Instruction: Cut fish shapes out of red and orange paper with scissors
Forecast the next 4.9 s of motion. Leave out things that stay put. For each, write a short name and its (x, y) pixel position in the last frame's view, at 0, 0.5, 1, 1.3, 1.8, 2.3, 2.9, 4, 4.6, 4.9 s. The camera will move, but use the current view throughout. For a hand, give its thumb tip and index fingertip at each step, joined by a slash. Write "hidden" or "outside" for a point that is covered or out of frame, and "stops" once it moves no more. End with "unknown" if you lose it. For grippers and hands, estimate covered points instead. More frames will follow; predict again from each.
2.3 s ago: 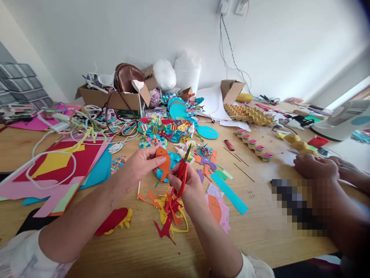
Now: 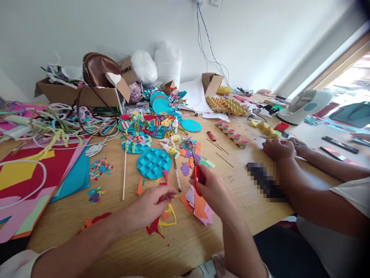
red-handled scissors: (195, 171) (202, 184) (203, 183) (234, 171) (210, 141) (181, 138) (169, 147) (159, 177) stops
orange paper piece with fish outline: (200, 205) (198, 202) (198, 205) (199, 182) (168, 154) (155, 161) (145, 154) (139, 155) (141, 156) (142, 156)
left hand: (170, 202)/(179, 198) (194, 210)/(197, 188) (195, 207)/(197, 189) (177, 182)/(176, 176) (165, 172)/(168, 163) (165, 157)/(163, 160) (155, 150)/(152, 154) (146, 144)/(142, 150) (147, 144)/(145, 151) (148, 145)/(144, 153)
right hand: (193, 181)/(192, 179) (205, 196)/(199, 186) (204, 191)/(202, 188) (216, 177)/(219, 172) (189, 145)/(196, 142) (162, 150)/(169, 147) (147, 153)/(159, 149) (144, 165)/(150, 186) (146, 166)/(151, 186) (147, 171)/(154, 189)

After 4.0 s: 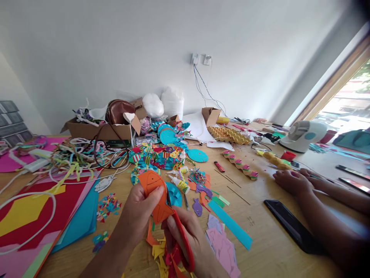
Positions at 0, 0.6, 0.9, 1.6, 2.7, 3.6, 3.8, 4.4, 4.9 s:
red-handled scissors: (179, 225) (178, 224) (178, 224) (180, 224) (183, 224) (184, 225) (184, 226) (186, 229) (186, 229)
orange paper piece with fish outline: (156, 197) (158, 198) (159, 198) (160, 201) (165, 205) (166, 207) (165, 210) (164, 215) (165, 215)
left hand: (166, 188)/(162, 193) (166, 187)/(163, 195) (168, 188)/(164, 197) (172, 191)/(172, 198) (176, 196)/(174, 200) (174, 189)/(172, 195) (175, 192)/(172, 198) (175, 198)/(174, 200) (175, 196)/(171, 201)
right hand: (164, 212)/(169, 236) (166, 213)/(169, 236) (166, 218)/(172, 240) (165, 219)/(174, 240) (168, 219)/(173, 238) (171, 221)/(179, 240) (170, 219)/(179, 240) (173, 222)/(181, 245) (174, 220)/(183, 245)

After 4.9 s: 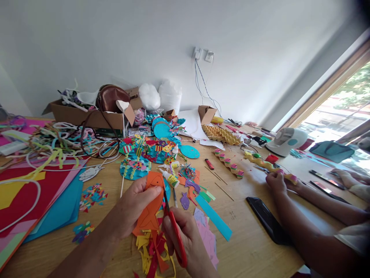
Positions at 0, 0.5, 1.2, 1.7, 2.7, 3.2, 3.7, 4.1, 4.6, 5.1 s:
red-handled scissors: (172, 221) (172, 220) (173, 220) (174, 221) (174, 222) (174, 223) (174, 222) (175, 223) (178, 238) (183, 269)
orange paper piece with fish outline: (152, 206) (153, 207) (154, 207) (155, 209) (153, 212) (153, 214) (153, 216) (153, 220) (153, 231) (140, 228)
left hand: (165, 188)/(160, 193) (166, 189)/(163, 194) (167, 190)/(163, 195) (167, 190)/(165, 195) (169, 191)/(168, 195) (169, 193)/(166, 198) (170, 195)/(167, 203) (170, 201)/(164, 207) (176, 215)/(174, 221) (164, 213)/(150, 219)
right hand: (161, 212)/(168, 236) (165, 213)/(167, 234) (163, 212)/(169, 234) (164, 212)/(167, 234) (162, 215)/(169, 235) (163, 218)/(171, 238) (165, 216)/(173, 237) (166, 217)/(171, 237) (169, 232)/(171, 256) (176, 264)/outside

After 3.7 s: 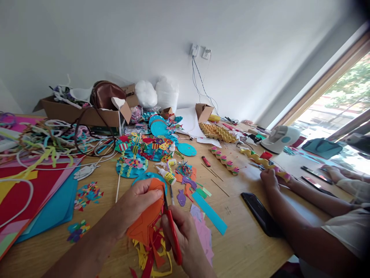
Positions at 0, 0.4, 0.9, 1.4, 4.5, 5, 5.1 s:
red-handled scissors: (170, 219) (170, 219) (174, 234) (178, 263) (151, 204) (153, 204) (154, 205)
orange paper piece with fish outline: (149, 212) (149, 216) (149, 228) (135, 225) (121, 185) (124, 185) (125, 184)
left hand: (165, 192)/(163, 199) (166, 198)/(160, 204) (171, 211)/(170, 217) (160, 210)/(145, 215) (144, 171)/(146, 183) (143, 175)/(145, 183) (144, 174)/(147, 182)
right hand: (161, 212)/(169, 232) (161, 213)/(167, 232) (164, 228)/(167, 251) (171, 259)/outside (142, 194)/(143, 213) (143, 197)/(144, 217) (144, 197)/(146, 218)

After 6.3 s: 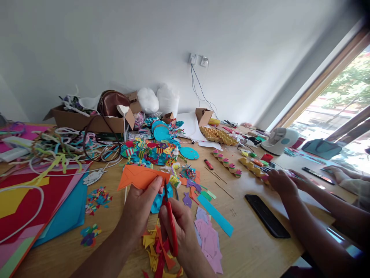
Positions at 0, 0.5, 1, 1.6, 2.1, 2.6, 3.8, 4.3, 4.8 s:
red-handled scissors: (169, 210) (169, 212) (171, 211) (173, 211) (173, 211) (173, 212) (175, 215) stops
orange paper piece with fish outline: (144, 178) (146, 172) (148, 172) (150, 173) (151, 173) (151, 172) (156, 174) stops
left hand: (160, 177)/(159, 188) (160, 177)/(160, 188) (160, 179)/(160, 192) (164, 180)/(166, 189) (164, 179)/(167, 187) (166, 180)/(167, 188) (167, 182)/(168, 190) (166, 183)/(166, 195) (166, 182)/(170, 188)
right hand: (161, 202)/(167, 224) (162, 204)/(168, 227) (163, 204)/(167, 225) (165, 205)/(168, 224) (165, 205)/(170, 225) (167, 206)/(172, 227) (167, 208)/(170, 230) stops

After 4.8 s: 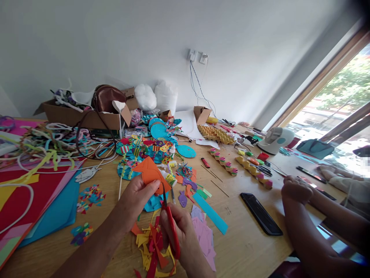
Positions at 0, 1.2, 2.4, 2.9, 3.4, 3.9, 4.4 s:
orange paper piece with fish outline: (151, 173) (154, 175) (156, 178) stops
left hand: (160, 180)/(163, 186) (163, 182)/(166, 189) (165, 185)/(164, 198) (167, 186)/(164, 198) (167, 187)/(161, 198) (166, 187)/(160, 198) (166, 189)/(159, 199)
right hand: (161, 206)/(165, 229) (164, 208)/(166, 229) (163, 208)/(166, 228) (166, 208)/(165, 226) (165, 208)/(167, 228) (162, 213)/(171, 233) (161, 212)/(171, 234)

